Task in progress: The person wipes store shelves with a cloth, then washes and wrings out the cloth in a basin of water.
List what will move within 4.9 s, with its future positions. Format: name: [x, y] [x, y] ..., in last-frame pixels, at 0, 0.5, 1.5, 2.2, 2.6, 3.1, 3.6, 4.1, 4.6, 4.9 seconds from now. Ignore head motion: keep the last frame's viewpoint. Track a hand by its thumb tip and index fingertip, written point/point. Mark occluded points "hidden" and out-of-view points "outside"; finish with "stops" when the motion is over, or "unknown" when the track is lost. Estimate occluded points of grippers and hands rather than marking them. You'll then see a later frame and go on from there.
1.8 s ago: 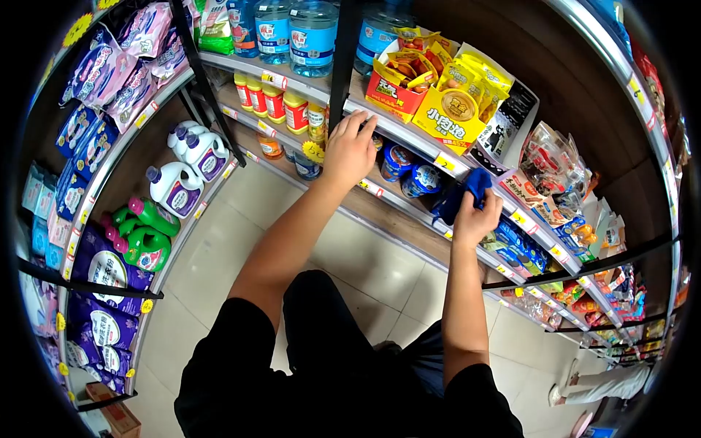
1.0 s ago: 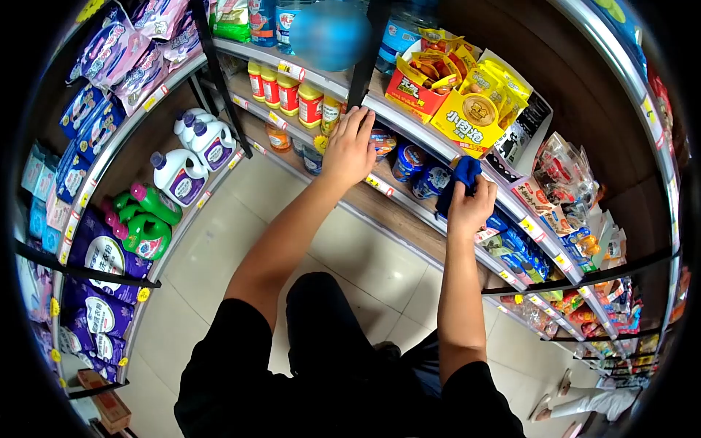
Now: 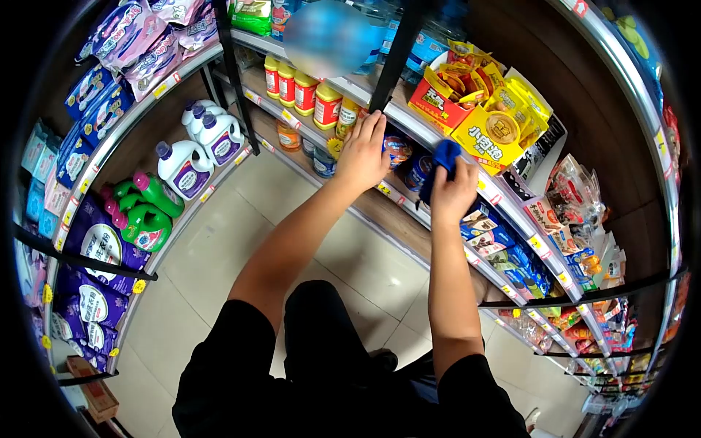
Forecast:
blue cleaning cloth: [444, 159] [382, 112] [397, 147] [503, 294] [520, 314] [519, 305] [513, 300] [515, 305] [520, 307] [522, 307]
left hand: [386, 150]/[382, 116] [368, 150]/[362, 118] [377, 168]/[367, 138] [430, 249]/[436, 224] [426, 248]/[441, 225] [425, 252]/[440, 227] [426, 252]/[441, 227] [427, 250]/[443, 228] [457, 285]/[476, 269] [490, 302]/[506, 294]
right hand: [444, 167]/[456, 157] [384, 121]/[393, 109] [407, 160]/[409, 145] [502, 302]/[510, 295] [518, 319]/[529, 315] [517, 305]/[525, 307] [513, 303]/[522, 304] [516, 306]/[525, 307] stops

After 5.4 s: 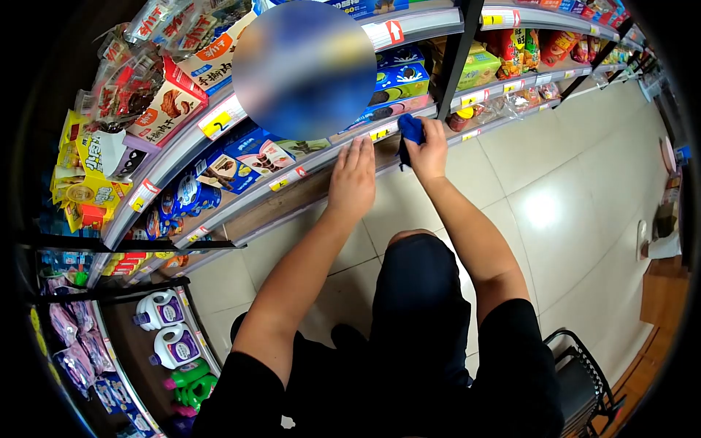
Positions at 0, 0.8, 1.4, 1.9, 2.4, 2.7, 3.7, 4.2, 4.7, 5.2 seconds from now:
blue cleaning cloth: [410, 131] [409, 132] [347, 160] [379, 143] [358, 154] [366, 151] [285, 193] [314, 178] [308, 179] [277, 199]
left hand: [371, 169]/[370, 144] [365, 177]/[366, 148] [309, 203]/[301, 173] [308, 200]/[300, 175] [301, 206]/[296, 179] [258, 231]/[240, 206] [259, 234]/[234, 210] [260, 233]/[235, 210] unknown
right hand: [409, 135]/[416, 121] [407, 134]/[419, 120] [349, 164]/[353, 145] [373, 144]/[383, 132] [353, 154]/[362, 140] [361, 147]/[374, 136] [285, 191]/[292, 182] [312, 176]/[322, 165] [306, 178]/[315, 166] [275, 196]/[281, 182]

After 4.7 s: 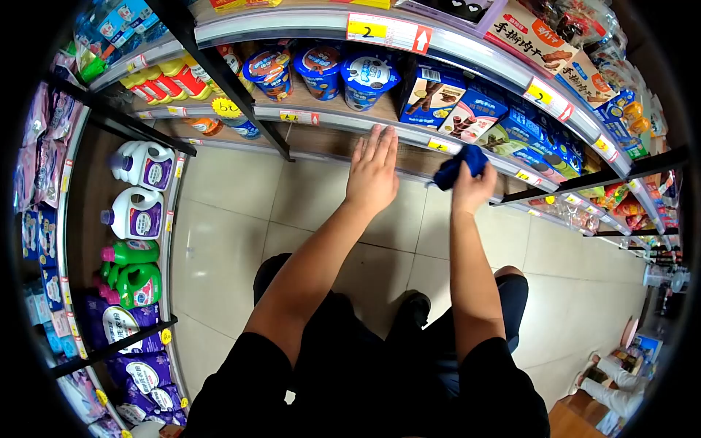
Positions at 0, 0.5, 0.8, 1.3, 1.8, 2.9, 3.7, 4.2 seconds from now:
blue cleaning cloth: [464, 163] [432, 156] [474, 167] [462, 164] [422, 152] [443, 160] [405, 148] [419, 154]
right hand: [465, 161]/[480, 160] [433, 153]/[448, 148] [474, 161]/[487, 161] [464, 159]/[477, 157] [424, 148]/[436, 149] [444, 152]/[456, 157] [408, 143]/[419, 144] [421, 149]/[434, 147]

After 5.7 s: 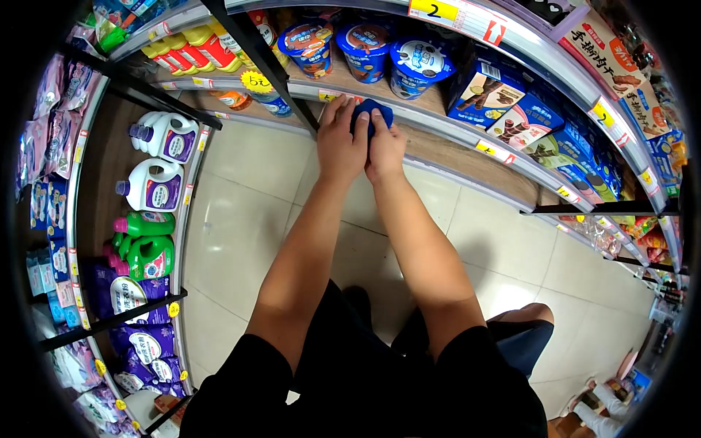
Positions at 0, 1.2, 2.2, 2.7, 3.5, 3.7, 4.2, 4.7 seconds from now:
blue cleaning cloth: [371, 116] [385, 133] [407, 139] [408, 156] [406, 149] [417, 144] [403, 147] [430, 160]
left hand: [363, 116]/[354, 101] [363, 115]/[355, 98] [362, 130]/[357, 96] [360, 136]/[352, 97] stops
right hand: [376, 109]/[366, 111] [394, 113]/[384, 114] [418, 120]/[406, 117] [418, 134]/[407, 133] [416, 127]/[403, 126] [427, 125]/[414, 122] [416, 121]/[404, 125] [443, 136]/[429, 136]

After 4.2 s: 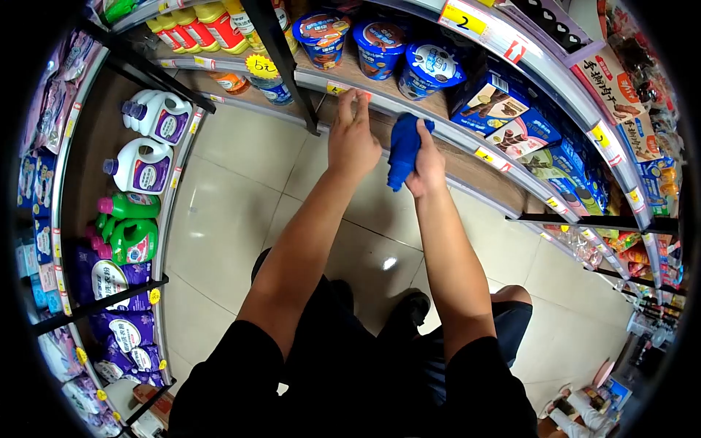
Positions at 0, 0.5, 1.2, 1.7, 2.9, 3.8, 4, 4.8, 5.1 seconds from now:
blue cleaning cloth: [404, 146] [429, 161] [427, 163] [443, 167] [434, 186] [409, 187] [391, 156] [383, 110] [409, 122]
left hand: [365, 132]/[362, 92] [365, 134]/[360, 91] [361, 132]/[357, 92] [402, 143]/[402, 130] [426, 170]/[418, 142] [420, 190]/[403, 167] [395, 150]/[372, 140] [383, 100]/[374, 100] [414, 115]/[398, 112]
right hand: [420, 122]/[407, 124] [444, 139]/[430, 138] [442, 145]/[435, 140] [450, 171]/[457, 152] [462, 176]/[446, 165] [415, 177]/[402, 183] [422, 164]/[411, 168] [463, 144]/[453, 145] [463, 144]/[452, 144]

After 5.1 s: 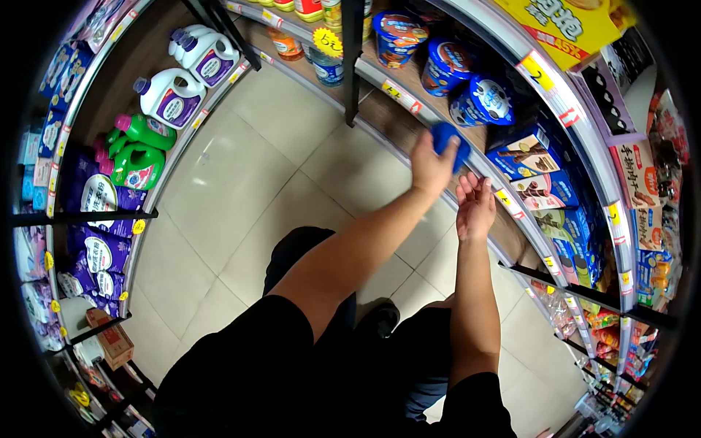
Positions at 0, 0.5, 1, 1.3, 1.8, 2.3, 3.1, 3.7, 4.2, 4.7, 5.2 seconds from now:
blue cleaning cloth: [449, 143] [399, 105] [376, 91] [358, 73] [399, 104] [372, 88] [424, 126] [453, 169] [456, 198] [442, 196] [477, 216]
left hand: [456, 139]/[441, 131] [401, 93]/[392, 92] [364, 79]/[365, 82] [352, 64]/[354, 72] [395, 98]/[405, 104] [360, 78]/[372, 88] [424, 118]/[436, 119] [452, 164]/[457, 167] [457, 181]/[445, 188] [435, 191]/[432, 183] [467, 225]/[472, 205]
right hand: [489, 181]/[479, 177] [490, 183]/[479, 180] [490, 182]/[478, 178] [490, 182]/[479, 178] [489, 182]/[478, 178] [490, 183]/[479, 179] [489, 183]/[478, 179] [490, 183]/[481, 181] [468, 198]/[460, 191] [457, 200]/[453, 191] [485, 218]/[475, 202]

